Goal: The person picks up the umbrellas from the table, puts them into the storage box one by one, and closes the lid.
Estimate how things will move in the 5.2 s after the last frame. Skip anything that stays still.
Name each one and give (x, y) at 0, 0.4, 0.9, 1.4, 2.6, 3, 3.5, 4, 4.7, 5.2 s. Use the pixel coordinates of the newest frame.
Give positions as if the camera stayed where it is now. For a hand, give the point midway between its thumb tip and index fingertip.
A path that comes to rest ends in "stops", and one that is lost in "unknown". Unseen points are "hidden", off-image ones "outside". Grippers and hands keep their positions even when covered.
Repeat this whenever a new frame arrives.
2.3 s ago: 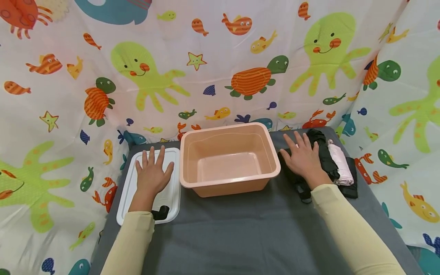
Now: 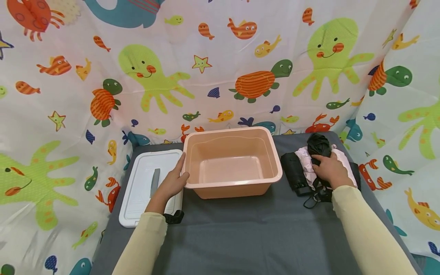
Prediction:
black folded umbrella with ruffled fabric: (323, 159) (323, 159) (323, 159) (325, 157) (306, 148) (292, 143) (274, 142) (256, 145) (237, 148) (229, 150)
right hand: (314, 161) (313, 162) (315, 161) (317, 157) (299, 144) (288, 143) (270, 143) (254, 147) (237, 152) (229, 153)

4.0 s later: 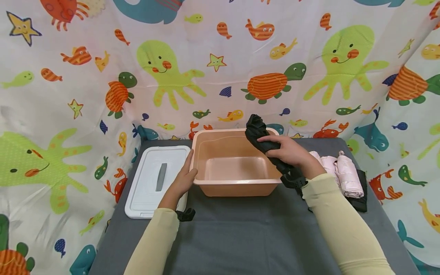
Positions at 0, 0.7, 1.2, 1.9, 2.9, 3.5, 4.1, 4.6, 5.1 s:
black folded umbrella with ruffled fabric: (268, 144) (248, 147) (240, 148) (230, 154) (220, 162) (211, 165) stops
right hand: (264, 147) (246, 151) (238, 152) (228, 157) (215, 162) (212, 163) (222, 151) (234, 146) (251, 141)

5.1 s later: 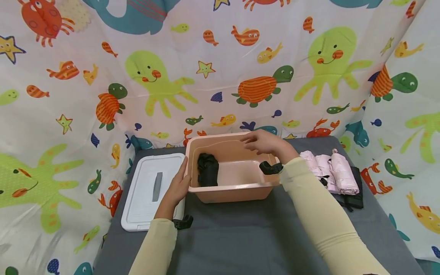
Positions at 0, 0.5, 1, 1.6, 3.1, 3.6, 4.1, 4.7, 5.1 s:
right hand: (243, 144) (260, 143) (277, 144) (285, 154) (289, 172) (288, 174) (288, 173) (290, 171) (293, 166)

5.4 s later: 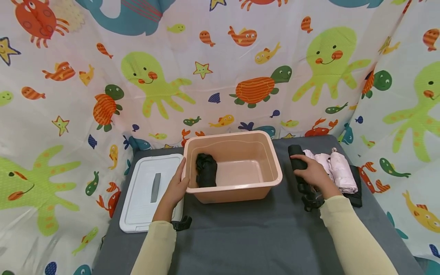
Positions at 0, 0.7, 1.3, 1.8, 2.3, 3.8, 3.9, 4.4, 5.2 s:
black tightly rolled umbrella: (300, 170) (298, 162) (291, 154) (278, 149) (262, 147) (238, 157) (237, 158) (236, 160) (233, 165)
right hand: (293, 163) (291, 156) (285, 147) (272, 143) (257, 144) (233, 156) (233, 157) (232, 161) (230, 166)

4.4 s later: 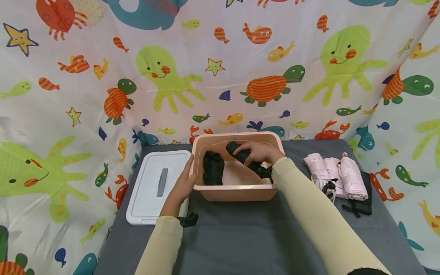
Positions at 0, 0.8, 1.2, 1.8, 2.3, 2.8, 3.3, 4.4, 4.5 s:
black tightly rolled umbrella: (245, 157) (242, 163) (241, 166) (233, 168) (226, 171) stops
right hand: (241, 159) (238, 164) (236, 166) (228, 167) (226, 164) (226, 167) (229, 162) (247, 157) (250, 156)

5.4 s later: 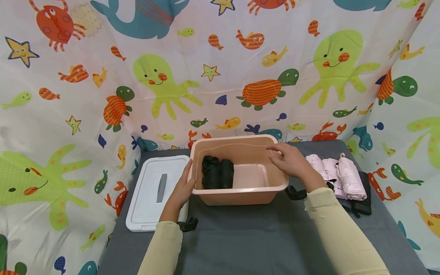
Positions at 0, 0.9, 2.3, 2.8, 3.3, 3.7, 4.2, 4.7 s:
right hand: (268, 152) (287, 151) (303, 166) (306, 170) stops

